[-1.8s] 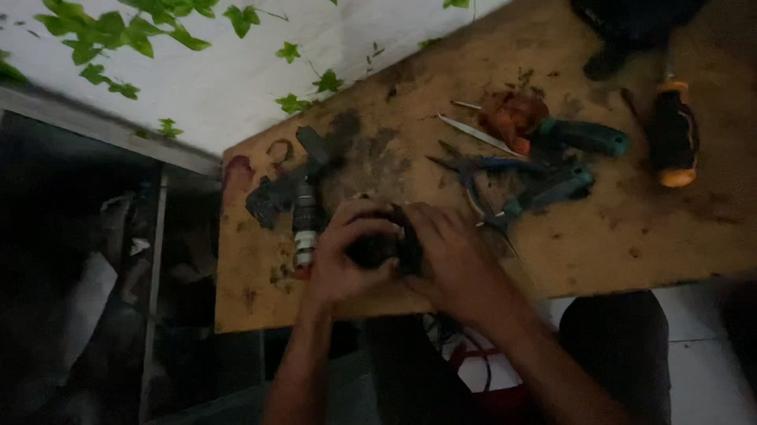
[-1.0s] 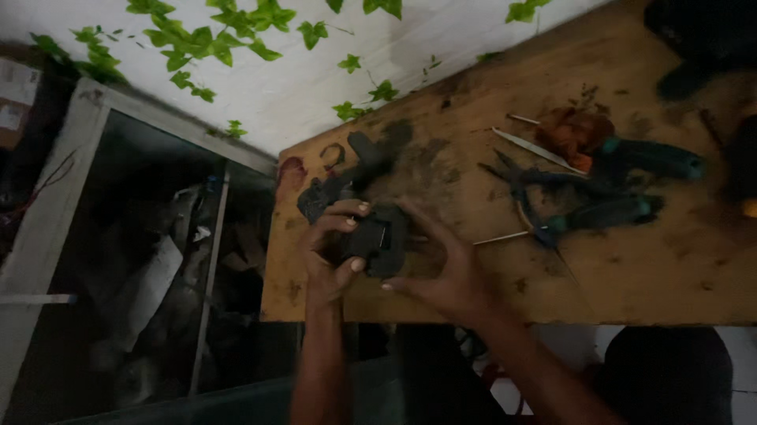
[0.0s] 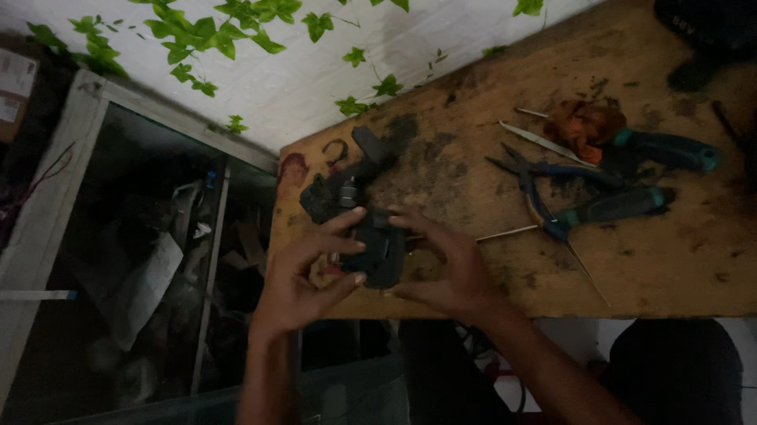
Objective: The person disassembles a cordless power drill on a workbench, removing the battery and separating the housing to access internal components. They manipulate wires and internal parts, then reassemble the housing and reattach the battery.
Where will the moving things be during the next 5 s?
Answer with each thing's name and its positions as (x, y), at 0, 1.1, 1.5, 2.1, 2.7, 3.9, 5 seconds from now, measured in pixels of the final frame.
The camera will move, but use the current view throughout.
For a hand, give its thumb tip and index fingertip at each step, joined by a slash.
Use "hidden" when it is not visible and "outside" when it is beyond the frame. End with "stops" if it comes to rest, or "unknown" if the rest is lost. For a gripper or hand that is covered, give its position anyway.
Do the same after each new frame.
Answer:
black battery connector base: (381, 249) (380, 265) (378, 266) (377, 264) (375, 264) (387, 244) (373, 262)
opened cordless drill with exposed motor: (345, 205) (349, 213) (346, 214) (343, 212) (333, 205) (315, 244) (303, 250)
left hand: (366, 272)/(365, 246) (349, 287)/(359, 280) (346, 287)/(358, 277) (345, 282)/(354, 277) (350, 282)/(362, 270) (396, 284)/(358, 243) (395, 287)/(362, 233)
right hand: (384, 290)/(391, 214) (381, 309)/(392, 236) (381, 311)/(389, 238) (382, 313)/(393, 238) (381, 304)/(391, 231) (394, 280)/(390, 215) (371, 292)/(352, 233)

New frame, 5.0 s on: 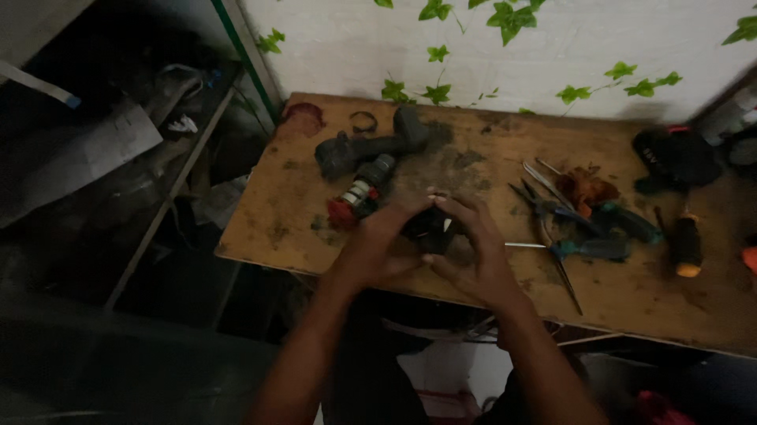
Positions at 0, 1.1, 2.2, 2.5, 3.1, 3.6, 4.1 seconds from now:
black battery connector base: (433, 228) (375, 210) (375, 210) (371, 202) (370, 209) (393, 227) (461, 252)
opened cordless drill with exposed motor: (358, 192) (331, 187) (334, 187) (342, 182) (358, 173) (363, 187) (383, 201)
left hand: (431, 259)/(434, 199) (389, 236)/(382, 174) (394, 239)/(378, 177) (385, 228)/(371, 164) (359, 227)/(368, 173) (401, 247)/(404, 192) (433, 271)/(461, 228)
right hand: (420, 254)/(437, 194) (374, 244)/(368, 183) (379, 246)/(378, 175) (388, 232)/(383, 161) (368, 240)/(358, 182) (397, 252)/(387, 202) (479, 272)/(469, 230)

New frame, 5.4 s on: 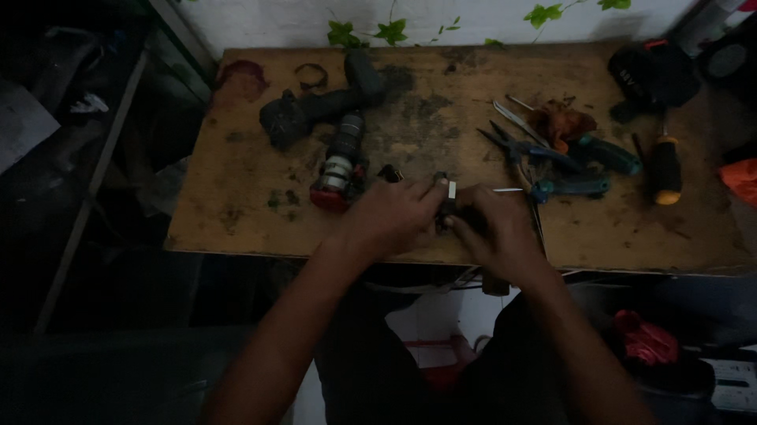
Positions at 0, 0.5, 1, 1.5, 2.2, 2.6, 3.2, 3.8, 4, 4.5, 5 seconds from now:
left hand: (430, 215)/(439, 194) (433, 221)/(445, 188) (453, 251)/(451, 173) (438, 230)/(445, 168) (434, 221)/(445, 161) (439, 214)/(452, 169) (433, 206)/(439, 162) (432, 219)/(439, 176) (430, 215)/(436, 169) (425, 209)/(429, 169) (424, 204)/(429, 171)
right hand: (445, 219)/(450, 211) (440, 222)/(442, 209) (434, 217)/(452, 206) (462, 206)/(465, 207) (458, 210)/(459, 195) (460, 214)/(462, 196) (459, 213)/(461, 193) (452, 224)/(457, 209) (450, 226)/(456, 213) (448, 221)/(454, 208) (442, 220)/(448, 206)

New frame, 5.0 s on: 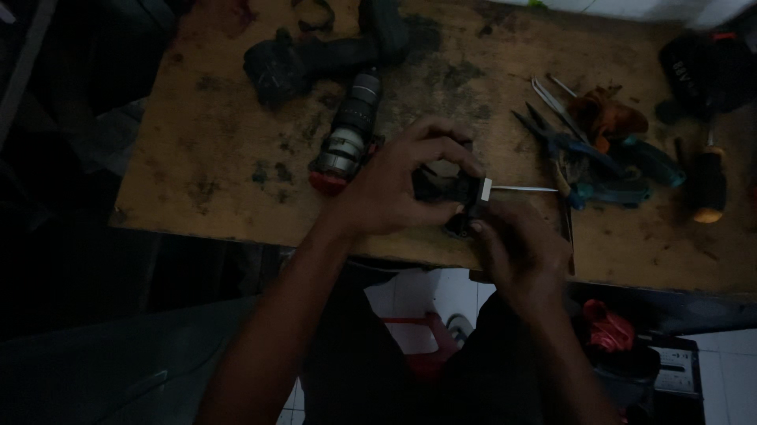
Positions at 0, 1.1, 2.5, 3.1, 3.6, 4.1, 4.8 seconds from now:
black battery connector base: (471, 198) (463, 191) (483, 201) (481, 202) (479, 201) (484, 201) (486, 199)
opened cordless drill with exposed motor: (344, 144) (344, 144) (498, 108) (493, 110) (484, 106) (495, 108) (495, 103)
left hand: (466, 206)/(480, 166) (475, 215)/(488, 160) (488, 210)/(503, 175) (483, 209)/(497, 176) (471, 204)/(488, 169) (476, 206)/(501, 173) (495, 198)/(496, 167)
right hand: (473, 220)/(484, 206) (469, 222)/(484, 202) (464, 241)/(467, 237) (468, 238)/(469, 236) (470, 239)/(472, 236) stops

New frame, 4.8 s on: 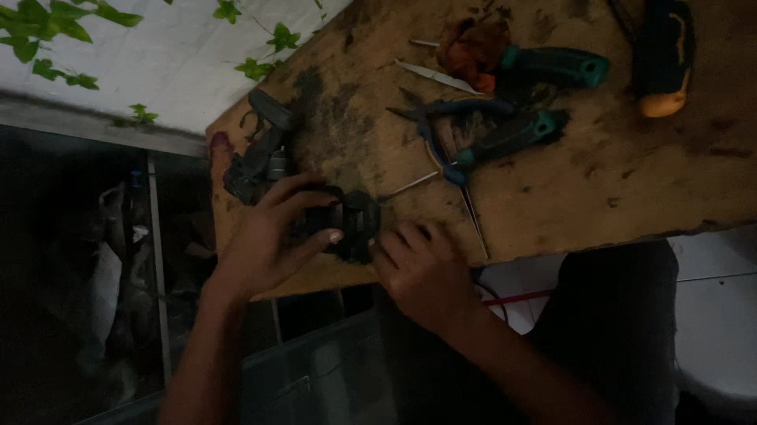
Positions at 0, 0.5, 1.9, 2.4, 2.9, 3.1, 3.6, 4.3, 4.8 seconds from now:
black battery connector base: (356, 226) (357, 226) (356, 227) (357, 228) (355, 227) (357, 226) (359, 224) (341, 226) (333, 241)
opened cordless drill with exposed motor: (277, 171) (277, 171) (281, 172) (282, 164) (280, 164) (282, 164) (277, 165) (248, 228) (256, 232)
left hand: (339, 232)/(333, 203) (344, 237)/(339, 201) (331, 252)/(325, 215) (333, 247)/(331, 205) (336, 242)/(336, 202) (336, 243)/(336, 204) (341, 240)/(337, 204) (315, 251)/(294, 206) (342, 274)/(297, 219)
right hand: (367, 258)/(382, 257) (368, 264)/(380, 258) (374, 263)/(382, 258) (372, 256)/(375, 248) (374, 256)/(375, 248) (373, 253)/(375, 249) (381, 251)/(374, 243) (372, 267)/(372, 247) (356, 257)/(327, 231)

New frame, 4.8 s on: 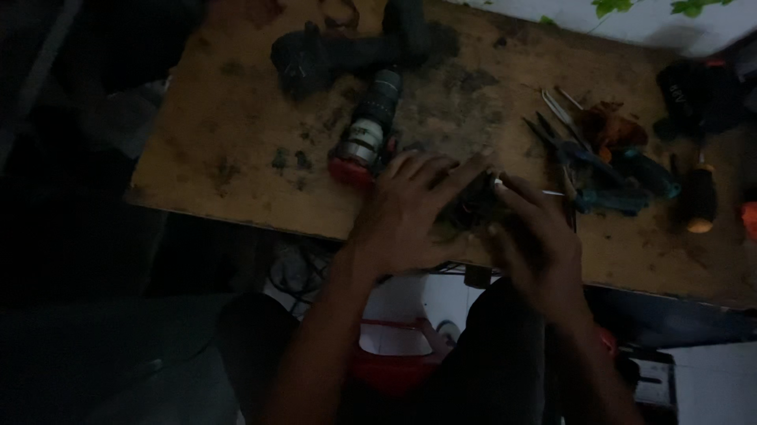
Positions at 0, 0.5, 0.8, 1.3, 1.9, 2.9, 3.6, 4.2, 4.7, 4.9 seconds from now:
black battery connector base: (483, 201) (476, 202) (478, 203) (473, 197) (489, 193) (477, 176) (468, 153) (464, 162) (467, 162) (470, 162)
opened cordless drill with exposed motor: (365, 136) (355, 139) (366, 142) (387, 146) (406, 131) (346, 119) (357, 143) stops
left hand: (473, 237)/(486, 159) (472, 231)/(477, 153) (481, 241)/(481, 157) (473, 224)/(470, 155) (492, 222)/(505, 149) (425, 169)/(433, 118) (403, 182)/(390, 139) (400, 181)/(385, 138) stops
right hand: (490, 228)/(494, 188) (489, 220)/(492, 199) (490, 228)/(528, 162) (498, 222)/(498, 195) (501, 226)/(509, 178) (485, 217)/(502, 161) (497, 190)/(482, 119) (491, 189)/(480, 151) (508, 183)/(488, 143) (512, 186)/(490, 148)

